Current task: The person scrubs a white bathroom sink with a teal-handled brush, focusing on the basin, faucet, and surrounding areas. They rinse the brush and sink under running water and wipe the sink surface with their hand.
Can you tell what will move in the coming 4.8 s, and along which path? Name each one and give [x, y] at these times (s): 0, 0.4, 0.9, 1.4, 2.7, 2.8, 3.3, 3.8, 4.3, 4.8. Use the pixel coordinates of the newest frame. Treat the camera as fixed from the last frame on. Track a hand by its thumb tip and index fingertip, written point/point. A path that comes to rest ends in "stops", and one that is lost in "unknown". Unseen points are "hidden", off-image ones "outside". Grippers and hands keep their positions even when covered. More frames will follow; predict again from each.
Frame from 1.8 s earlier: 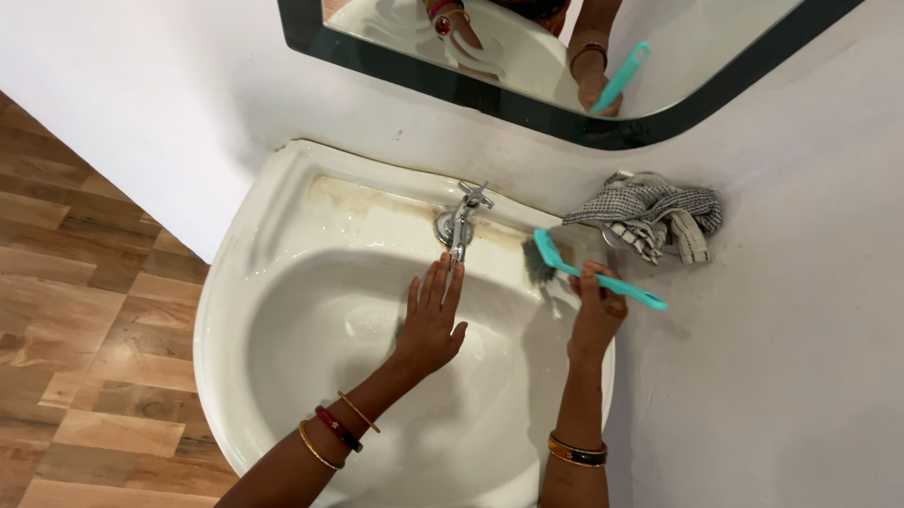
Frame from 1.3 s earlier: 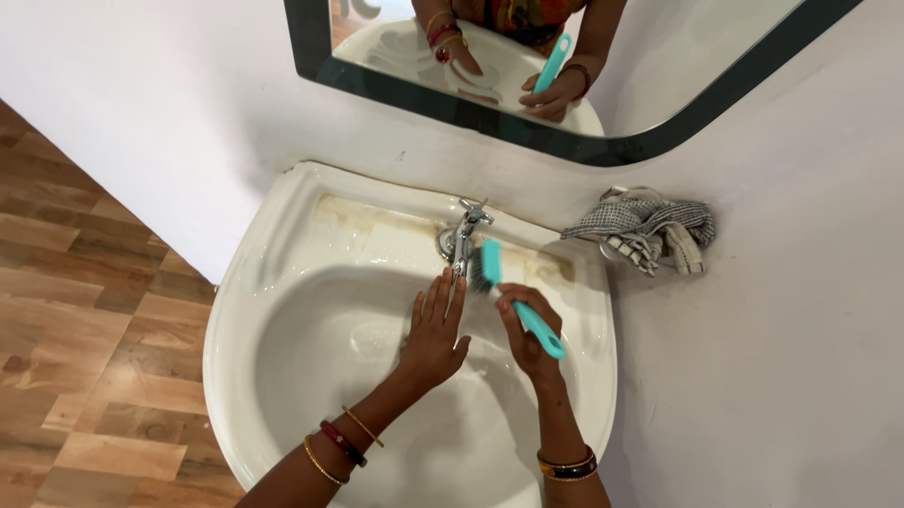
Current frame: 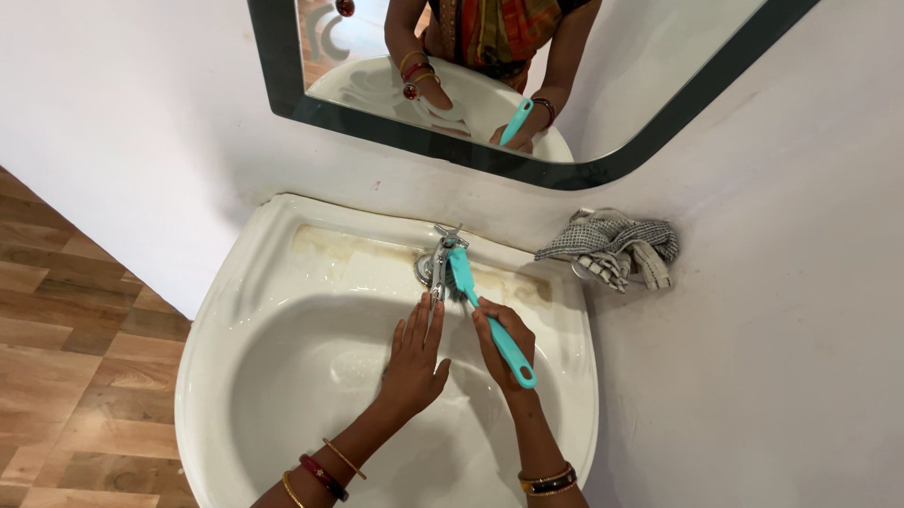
teal scrub brush: [487, 319] [499, 322] [528, 309] [497, 305] [519, 311] [512, 314] [491, 316] [489, 318] [498, 312] [525, 312]
right hand: [480, 313]/[483, 308] [490, 307]/[486, 310] [516, 305]/[520, 306] [489, 317]/[500, 302] [523, 312]/[518, 314] [513, 312]/[511, 312] [481, 308]/[476, 307] [486, 307]/[474, 308] [491, 303]/[481, 301] [513, 298]/[507, 294]

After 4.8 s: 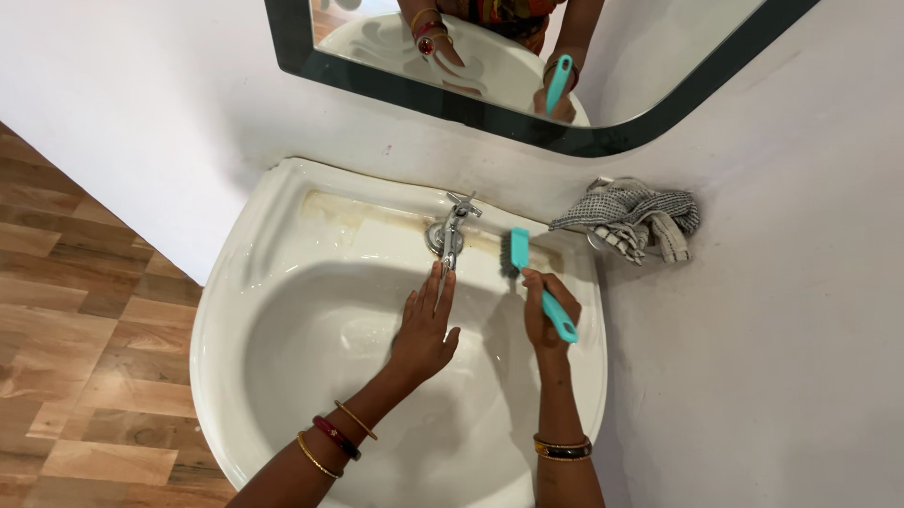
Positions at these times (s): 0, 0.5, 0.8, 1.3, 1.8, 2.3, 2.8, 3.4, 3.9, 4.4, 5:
teal scrub brush: [538, 288] [518, 270] [534, 254] [582, 338] [488, 299] [493, 290] [515, 288] stops
chrome cross tap handle: [463, 205] [463, 205] [463, 205] [463, 205] [463, 205] [457, 191] [451, 191] [459, 194] stops
left hand: [455, 332]/[448, 272] [455, 331]/[448, 272] [456, 331]/[448, 272] [464, 332]/[456, 272] [456, 278]/[458, 246] [462, 198]/[458, 198] [458, 193]/[441, 205] [416, 273]/[423, 282] [438, 306]/[432, 286] [432, 302]/[434, 285] [417, 289]/[432, 291]
right hand: [527, 273]/[521, 268] [513, 262]/[505, 267] [531, 242]/[522, 251] [581, 301]/[572, 313] [498, 278]/[489, 278] [507, 275]/[501, 274] [526, 268]/[517, 270] [528, 266]/[521, 270] [540, 263]/[532, 270] [552, 262]/[539, 270] [539, 266]/[541, 273]

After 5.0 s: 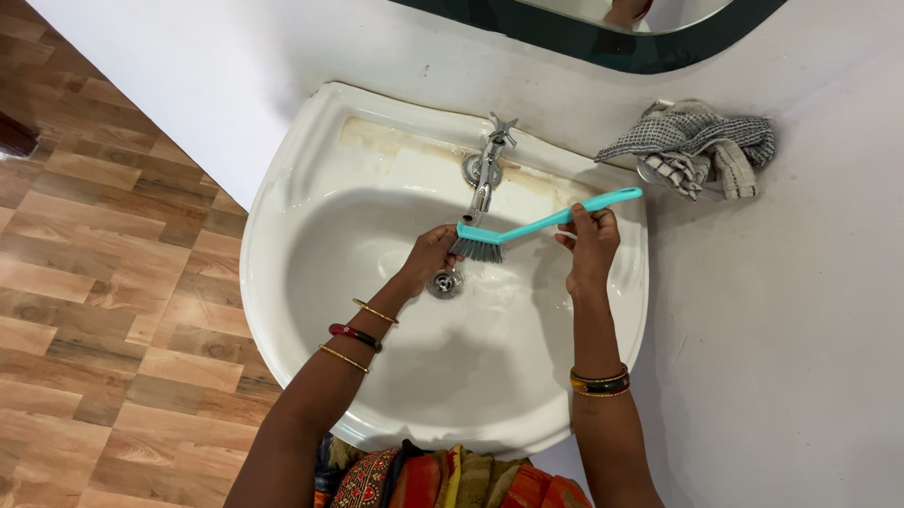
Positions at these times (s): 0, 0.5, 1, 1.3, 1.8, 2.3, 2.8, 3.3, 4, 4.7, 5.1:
teal scrub brush: [548, 222] [545, 222] [518, 268] [462, 313] stops
left hand: [452, 232]/[467, 236] [462, 232]/[465, 239] [452, 260]/[445, 259] [434, 257]/[436, 250] [438, 248]/[438, 246] [447, 268]/[449, 259] [457, 286]/[458, 269] [455, 285]/[458, 274] [447, 226]/[459, 228] [402, 182]/[412, 176] [354, 161]/[318, 129]
right hand: [579, 206]/[580, 214] [577, 205]/[585, 215] [497, 250]/[492, 254] [481, 220]/[460, 219] [489, 221]/[485, 220] [553, 234]/[588, 218] [495, 194]/[526, 177] [459, 198]/[485, 180] [474, 221]/[457, 219] [443, 221]/[436, 215] [413, 170]/[429, 151]

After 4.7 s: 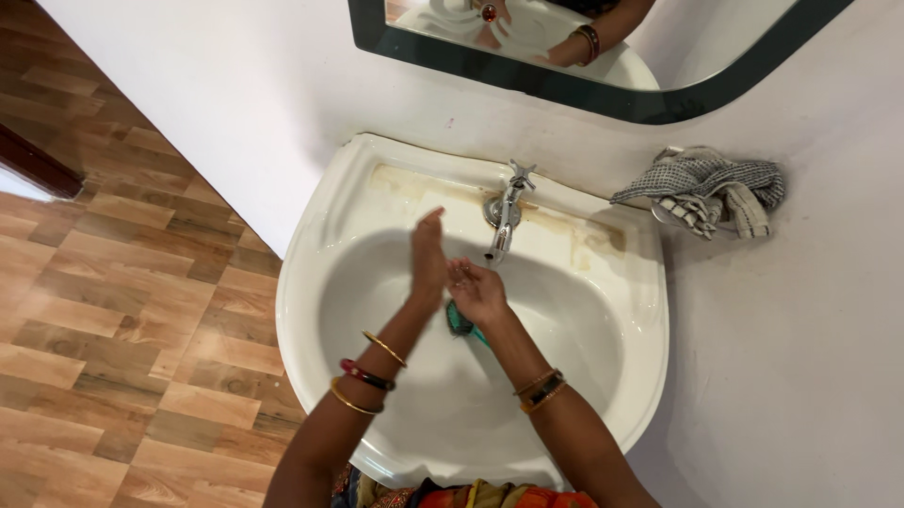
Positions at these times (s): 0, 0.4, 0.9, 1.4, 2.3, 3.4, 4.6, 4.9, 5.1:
left hand: [435, 221]/[443, 214] [390, 199]/[359, 169] [388, 201]/[389, 177] [410, 248]/[409, 227] [458, 241]/[467, 237] [480, 258]/[488, 244] [467, 214]/[435, 188] [475, 216]/[469, 194] [478, 219]/[473, 195]
right hand: [469, 256]/[462, 251] [443, 209]/[458, 191] [406, 212]/[409, 189] [420, 259]/[415, 235] [481, 254]/[475, 248] [506, 269]/[494, 264] [583, 252]/[613, 240] [544, 236]/[568, 225] [544, 231]/[577, 224]

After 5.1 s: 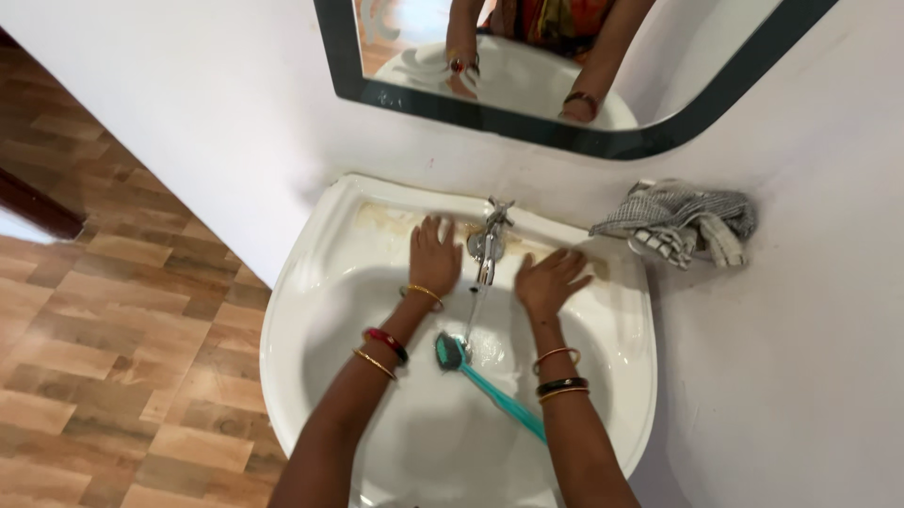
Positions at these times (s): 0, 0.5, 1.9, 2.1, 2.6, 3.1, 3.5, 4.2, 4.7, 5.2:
teal scrub brush: [494, 394] [494, 394] [494, 394] [494, 394] [494, 394] [494, 394] [494, 394] [463, 353] [434, 362] [393, 337]
left hand: [461, 244]/[455, 221] [468, 245]/[471, 231] [466, 291]/[468, 256] [458, 294]/[455, 267] [449, 283]/[471, 287] [468, 277]/[490, 281] [476, 283]/[469, 280] [430, 250]/[416, 224] [395, 269]/[394, 223] [352, 269]/[331, 217]
right hand: [528, 253]/[561, 244] [501, 255]/[501, 240] [466, 302]/[477, 268] [467, 299]/[476, 275] [473, 286]/[465, 290] [474, 285]/[471, 277] [475, 277]/[471, 268] [440, 334]/[452, 325] [413, 361]/[408, 333] [385, 323]/[392, 296]

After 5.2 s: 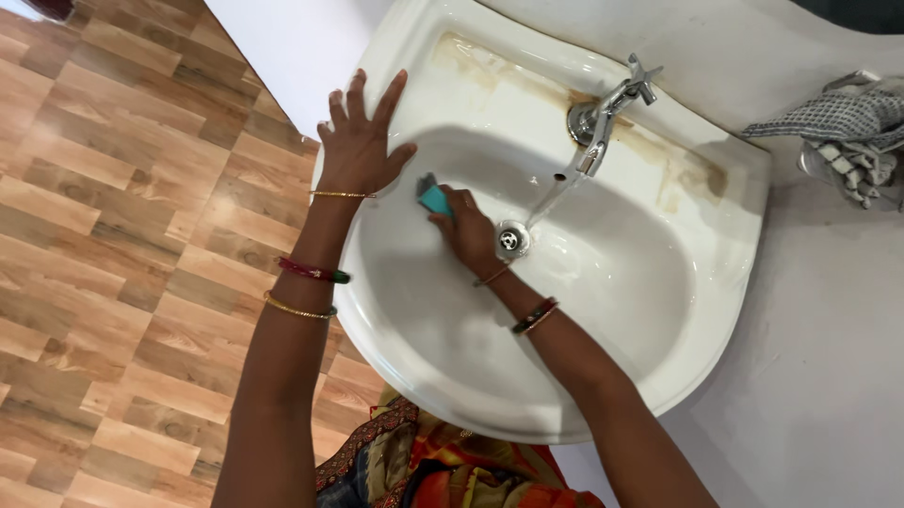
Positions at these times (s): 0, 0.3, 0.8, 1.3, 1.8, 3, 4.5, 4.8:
teal scrub brush: [473, 240] [485, 330] [455, 239] [545, 326] [522, 290] [599, 350] [609, 261] [561, 285]
left hand: [413, 151]/[401, 77] [406, 140]/[393, 76] [404, 140]/[393, 78] [403, 133]/[387, 76] [403, 131]/[386, 75] [405, 132]/[388, 74] [406, 143]/[389, 84] [400, 138]/[382, 80]
right hand: [436, 221]/[447, 192] [456, 358]/[438, 344] [419, 236]/[423, 209] [522, 357]/[499, 343] [484, 302]/[470, 282] [549, 355]/[533, 340] [553, 227]/[555, 204] [521, 249]/[522, 228]

